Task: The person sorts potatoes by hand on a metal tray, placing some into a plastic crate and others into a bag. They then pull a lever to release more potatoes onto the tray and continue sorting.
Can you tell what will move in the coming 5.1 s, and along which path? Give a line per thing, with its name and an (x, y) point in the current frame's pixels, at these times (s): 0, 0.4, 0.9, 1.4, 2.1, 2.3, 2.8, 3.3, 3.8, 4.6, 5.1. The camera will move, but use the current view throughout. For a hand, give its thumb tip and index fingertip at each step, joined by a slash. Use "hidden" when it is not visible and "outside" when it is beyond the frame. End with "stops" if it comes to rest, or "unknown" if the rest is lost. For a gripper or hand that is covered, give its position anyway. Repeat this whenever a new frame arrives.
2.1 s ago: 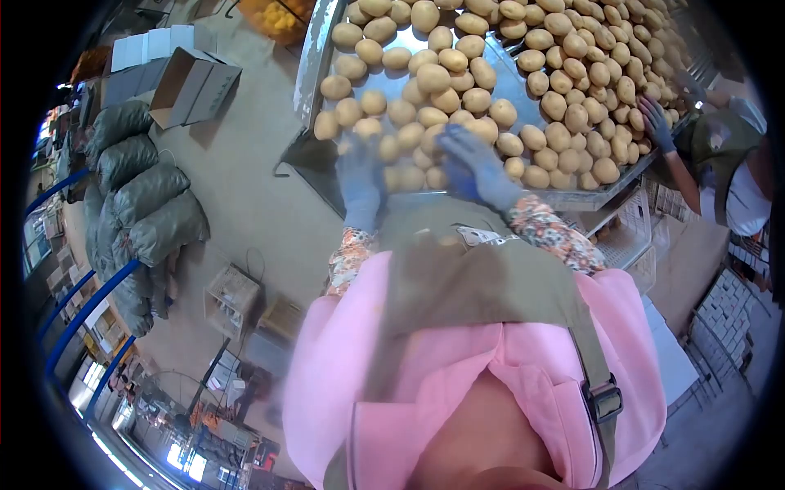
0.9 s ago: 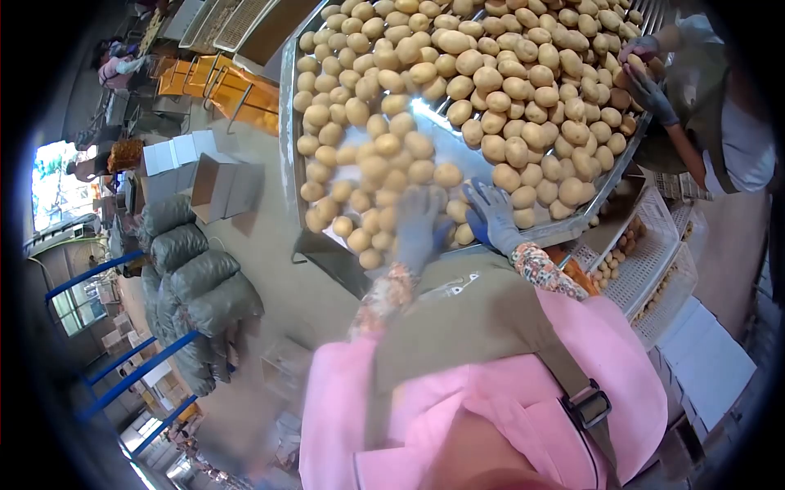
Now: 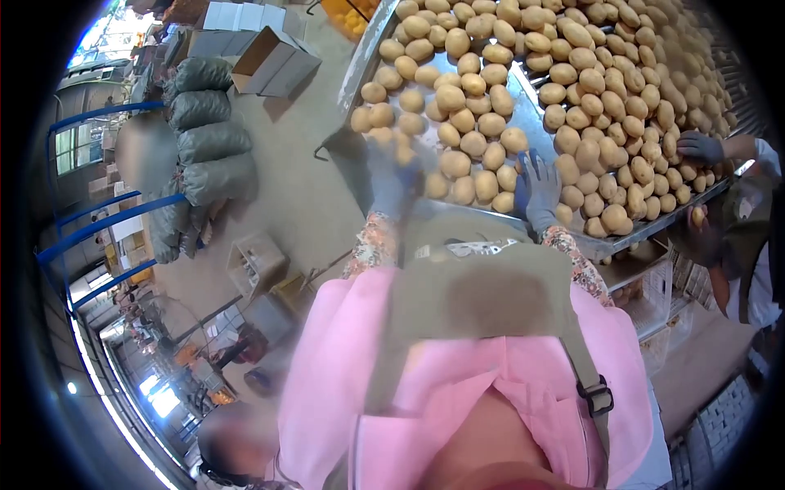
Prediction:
left hand: (421, 163)/(396, 141) (437, 177)/(428, 149) (407, 174)/(391, 154) (369, 154)/(350, 140) (397, 160)/(389, 142) (372, 155)/(361, 136) (448, 51)/(433, 31) (451, 154)/(438, 117) (397, 172)/(374, 152) (453, 84)/(455, 73) (427, 101)/(427, 99)
right hand: (520, 176)/(522, 154) (485, 188)/(482, 167) (450, 192)/(439, 178) (492, 137)/(499, 111) (516, 166)/(514, 141) (472, 190)/(471, 162) (470, 60)/(473, 47) (473, 160)/(479, 132) (519, 196)/(518, 170) (524, 114)/(518, 114) (456, 185)/(458, 167)

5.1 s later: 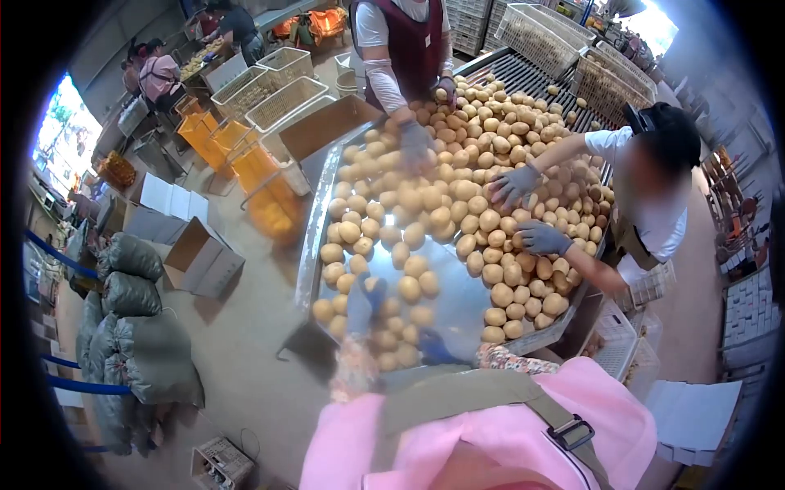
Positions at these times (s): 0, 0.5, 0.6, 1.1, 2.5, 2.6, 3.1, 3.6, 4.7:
oval yellow potato: hidden (416, 340) (413, 338) (433, 343) hidden hidden hidden hidden hidden
left hand: (380, 285)/(376, 284) (398, 330)/(410, 329) (403, 332)/(407, 329) (446, 357)/(427, 324) (372, 347)/(357, 327) (364, 331)/(351, 312) (419, 306)/(404, 286) (371, 357)/(357, 334) (363, 327)/(350, 312)
right hand: (422, 348)/(416, 334) (428, 355)/(418, 341) (428, 352)/(417, 342) (438, 317)/(424, 322) (389, 352)/(382, 346) (397, 323)/(389, 322) (443, 344)/(425, 332) (461, 313)/(450, 298) (434, 353)/(429, 354)

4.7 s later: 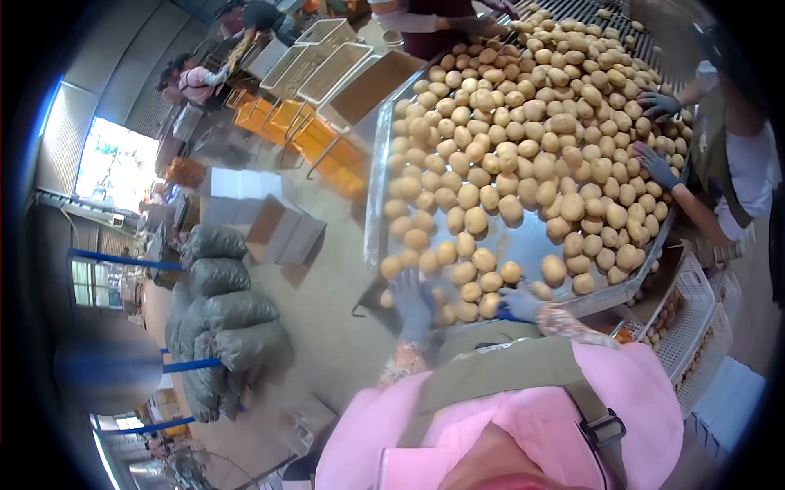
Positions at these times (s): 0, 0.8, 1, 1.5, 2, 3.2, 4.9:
left hand: (428, 282)/(415, 268) (415, 308)/(394, 298) (416, 252)/(395, 244) (483, 267)/(466, 240) (448, 308)/(429, 291) (385, 258)/(383, 255) (439, 283)/(422, 266)
right hand: (506, 307)/(501, 307) (524, 288)/(521, 272) (485, 280)/(480, 268) (496, 243)/(485, 218) (525, 289)/(510, 278) (494, 301)/(488, 272) (497, 261)/(491, 242)

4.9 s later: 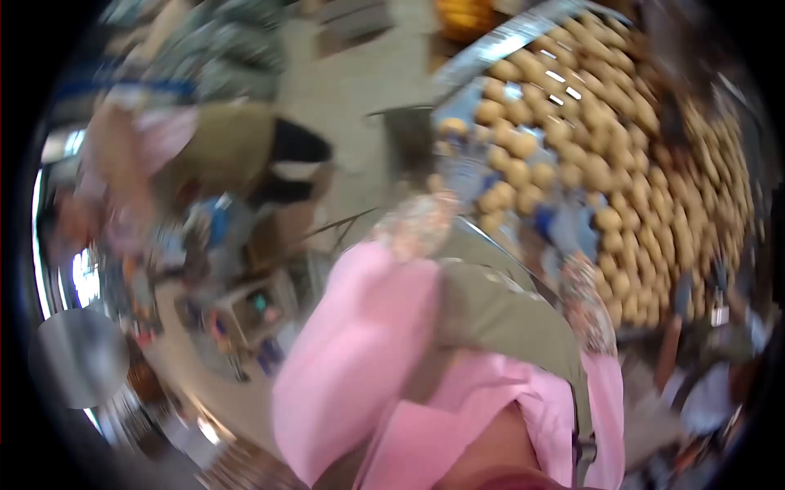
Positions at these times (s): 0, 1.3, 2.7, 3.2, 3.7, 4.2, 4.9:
left hand: (478, 164)/(481, 137) (502, 173)/(496, 134) (712, 269)/(727, 244) (710, 265)/(723, 238) (480, 205)/(476, 182) (477, 183)/(483, 169) (443, 182)/(442, 158)
right hand: (545, 202)/(555, 184) (586, 199)/(600, 190) unknown

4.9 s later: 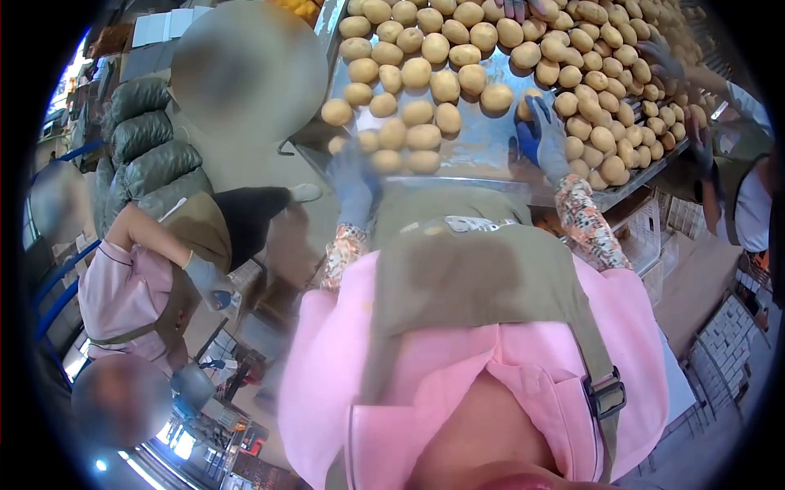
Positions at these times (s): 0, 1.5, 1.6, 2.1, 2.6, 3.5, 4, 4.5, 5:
oblong yellow potato: hidden (475, 127) (489, 132) (501, 144) (500, 158) (510, 171) (544, 139) (564, 189) hidden
left hand: (373, 161)/(357, 141) (396, 87)/(383, 70) (432, 121)/(435, 97) (395, 145)/(376, 121) (511, 183)/(502, 125) (377, 154)/(366, 131) (481, 137)/(484, 114) (413, 160)/(412, 134) (474, 130)/(474, 101)
right hand: (518, 125)/(524, 100) (473, 134)/(468, 119) (493, 143)/(481, 125) (487, 159)/(503, 111) (495, 182)/(500, 137) (508, 191)/(496, 141) (520, 147)/(561, 110) (555, 193)/(563, 174) (494, 147)/(504, 129)

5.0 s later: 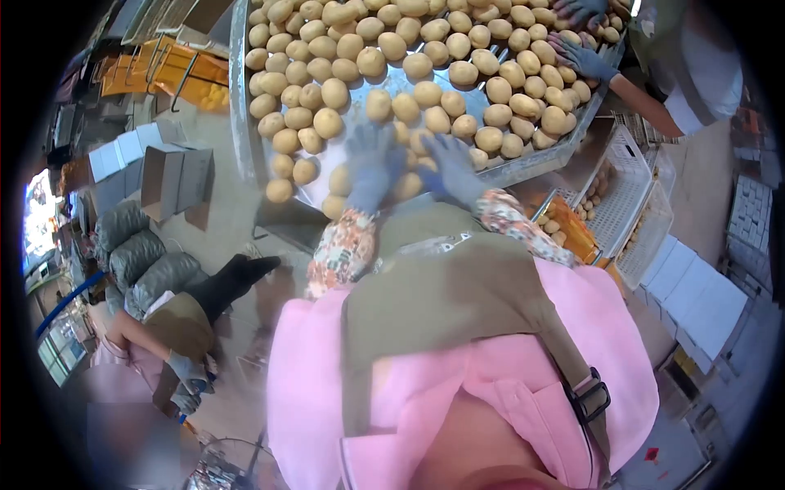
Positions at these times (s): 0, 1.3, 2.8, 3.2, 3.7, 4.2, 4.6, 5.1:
left hand: (401, 151)/(389, 125) (370, 189)/(347, 165) (355, 200)/(322, 188) (352, 200)/(324, 186) (375, 199)/(343, 174) (313, 119)/(281, 108) (387, 155)/(367, 130) (346, 200)/(311, 181)
right hand: (426, 158)/(426, 137) (417, 156)/(399, 140) (409, 137)/(384, 121) (493, 144)/(491, 121) (484, 133)/(485, 109) (358, 184)/(347, 182) (433, 94)/(421, 74) (436, 163)/(426, 136)

